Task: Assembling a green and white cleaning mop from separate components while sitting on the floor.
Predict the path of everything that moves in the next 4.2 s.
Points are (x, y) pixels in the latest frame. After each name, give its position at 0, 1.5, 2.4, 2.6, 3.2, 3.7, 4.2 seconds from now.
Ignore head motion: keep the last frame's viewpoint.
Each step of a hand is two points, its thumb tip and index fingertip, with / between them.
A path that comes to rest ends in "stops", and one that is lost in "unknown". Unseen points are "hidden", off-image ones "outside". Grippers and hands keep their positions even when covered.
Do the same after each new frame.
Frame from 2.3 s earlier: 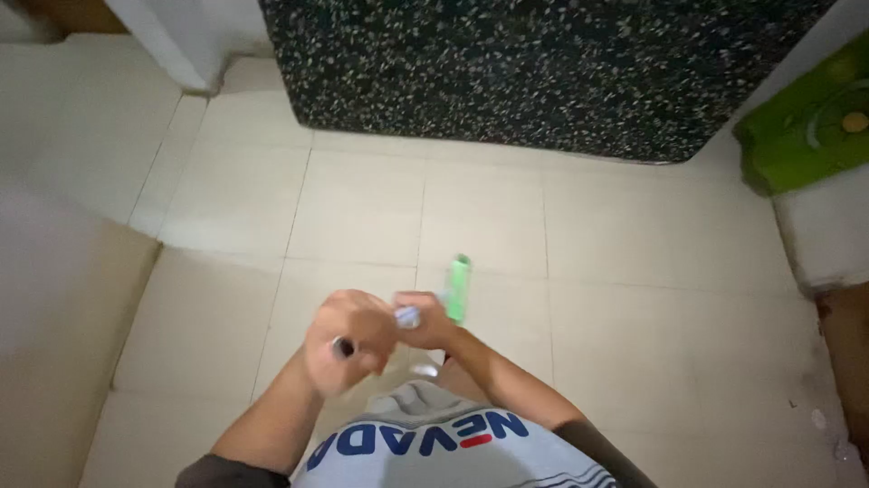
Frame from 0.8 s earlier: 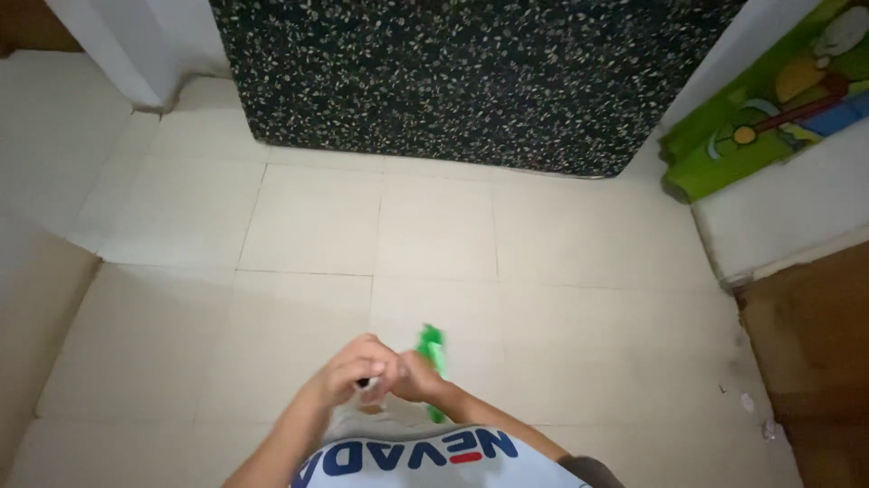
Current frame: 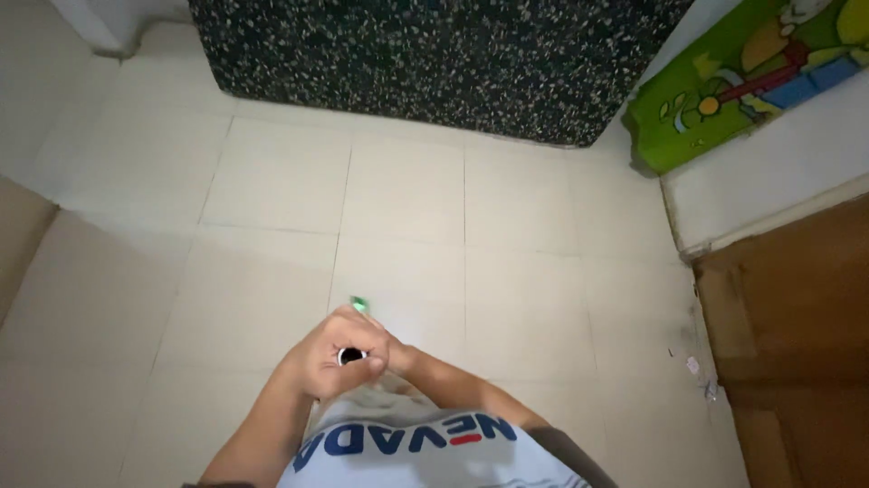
green broom with white handle: (360, 310) (341, 413) outside outside outside outside outside
left hand: (380, 364)/(365, 378) (230, 447)/(243, 453) outside outside outside outside outside
right hand: (338, 343)/(331, 331) (306, 410)/(310, 399) outside/(343, 476) (374, 475)/(378, 460) outside outside outside

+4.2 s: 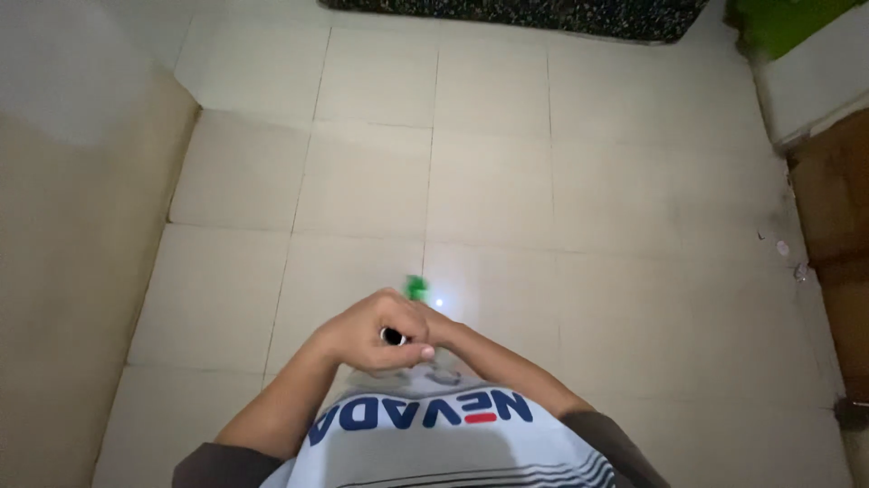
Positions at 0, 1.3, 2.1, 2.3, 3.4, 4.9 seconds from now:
green broom with white handle: (414, 296) (486, 322) (532, 368) (563, 378) (486, 390) (460, 453)
left hand: (431, 352)/(408, 359) (429, 332)/(418, 346) (564, 466)/(542, 464) (541, 407)/(525, 423) (396, 415)/(394, 437) outside
right hand: (386, 333)/(389, 328) (429, 332)/(426, 325) (479, 399)/(482, 395) (495, 382)/(496, 375) (432, 393)/(436, 392) outside/(396, 453)

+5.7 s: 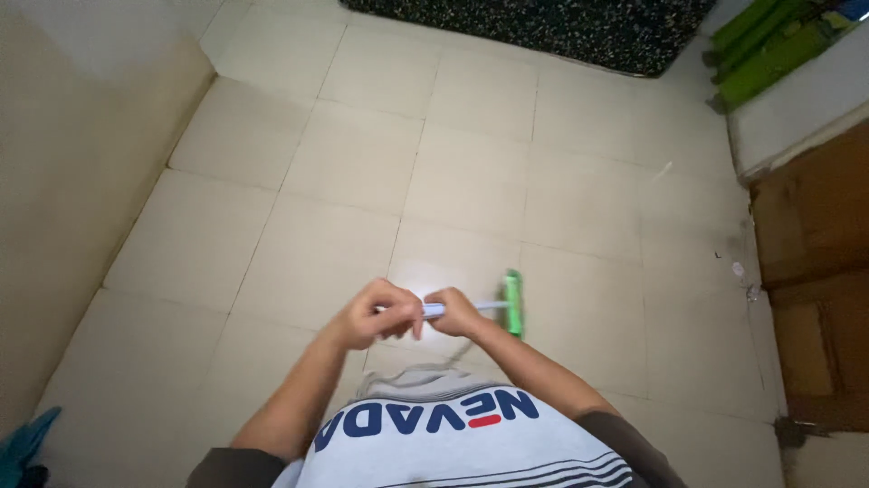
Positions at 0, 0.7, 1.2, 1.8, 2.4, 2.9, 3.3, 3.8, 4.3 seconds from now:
green broom with white handle: (481, 306) (451, 328) (220, 316) (309, 340) (176, 325) (411, 358) (461, 383) (413, 360) (504, 347)
left hand: (413, 312)/(412, 337) (396, 321)/(399, 342) (188, 451)/(205, 446) (238, 362)/(238, 379) (267, 378)/(253, 380) (389, 403)/(377, 404) (412, 470)/(389, 457) (479, 462)/(460, 469) (472, 386)/(457, 403)
right hand: (424, 320)/(422, 313) (408, 332)/(396, 339) (229, 360)/(228, 363) (295, 383)/(285, 362) (200, 361)/(221, 351) (380, 382)/(375, 367) (403, 403)/(400, 392) (414, 383)/(418, 387) (446, 344)/(449, 345)

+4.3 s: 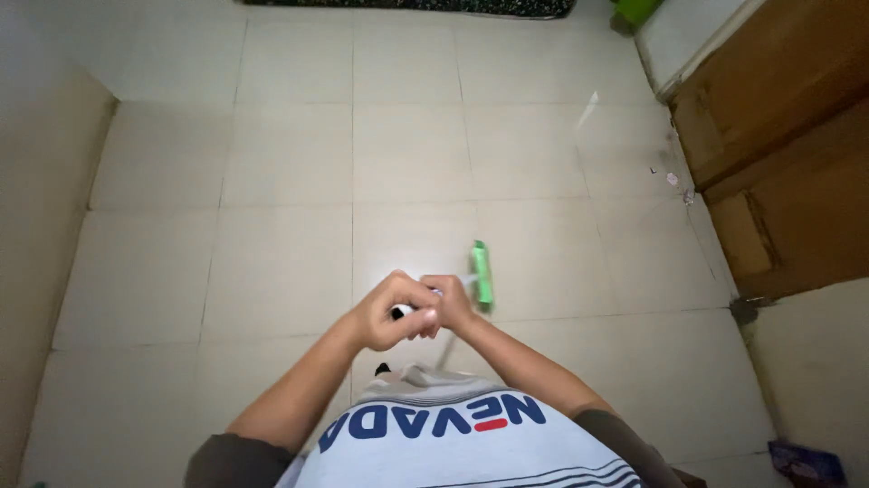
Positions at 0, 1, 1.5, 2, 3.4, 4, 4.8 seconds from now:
green broom with white handle: (464, 282) (456, 265) (354, 250) (527, 219) (495, 233) (528, 261) (491, 319)
left hand: (434, 313)/(425, 335) (391, 271)/(379, 291) (357, 295)/(347, 305) (505, 218)/(495, 234) (578, 268)/(549, 278) (492, 285)/(481, 301) (473, 349)/(453, 371)
right hand: (415, 300)/(418, 301) (410, 278)/(408, 276) (333, 304)/(337, 302) (466, 246)/(465, 239) (467, 286)/(469, 287) (470, 281)/(475, 280) (439, 353)/(439, 343)

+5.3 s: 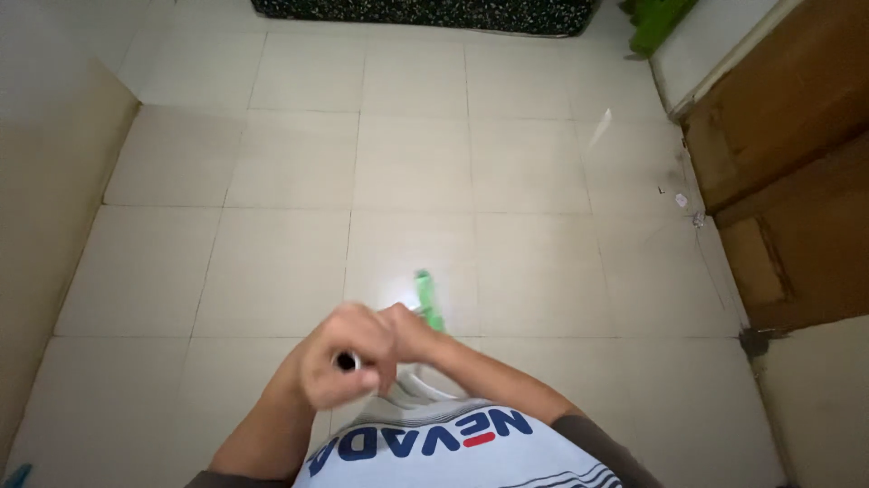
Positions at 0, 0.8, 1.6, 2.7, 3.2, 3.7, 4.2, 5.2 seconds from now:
green broom with white handle: (421, 310) (594, 319) (656, 324) (627, 290) (444, 244) (552, 252) (469, 232) (593, 177)
left hand: (381, 364)/(374, 381) (565, 300)/(562, 331) (656, 345)/(637, 358) (608, 307)/(597, 320) (544, 279)/(523, 286) (530, 266)/(524, 276) (510, 267)/(484, 279) (700, 209)/(670, 215)
right hand: (367, 349)/(368, 342) (526, 323)/(520, 324) (586, 343)/(583, 337) (563, 306)/(567, 304) (469, 293)/(471, 290) (505, 274)/(507, 277) (410, 287)/(418, 282) (563, 250)/(551, 246)

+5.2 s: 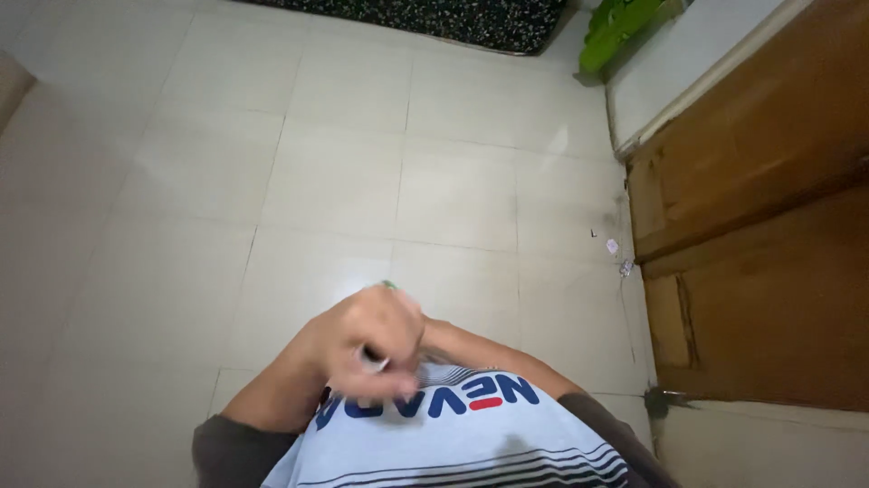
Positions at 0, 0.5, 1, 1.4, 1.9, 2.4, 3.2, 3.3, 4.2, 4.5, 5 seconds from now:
green broom with white handle: (388, 286) (491, 301) (349, 292) (465, 304) (360, 289) (360, 298) (199, 258) (275, 255) (331, 225) (443, 246) (441, 226)
left hand: (404, 406)/(384, 398) (447, 308)/(442, 318) (468, 370)/(449, 364) (438, 315)/(428, 325) (239, 351)/(238, 350) (281, 306)/(284, 314) (231, 295)/(230, 313) (244, 286)/(239, 303) (379, 268)/(365, 274) (423, 261)/(411, 273) (354, 205)/(349, 231)
right hand: (381, 348)/(374, 338) (438, 313)/(438, 309) (406, 337)/(389, 329) (415, 323)/(412, 319) (301, 323)/(301, 313) (310, 313)/(308, 313) (239, 293)/(233, 294) (250, 299)/(246, 295) (331, 273)/(327, 272) (400, 281)/(401, 280) (383, 259)/(373, 255)

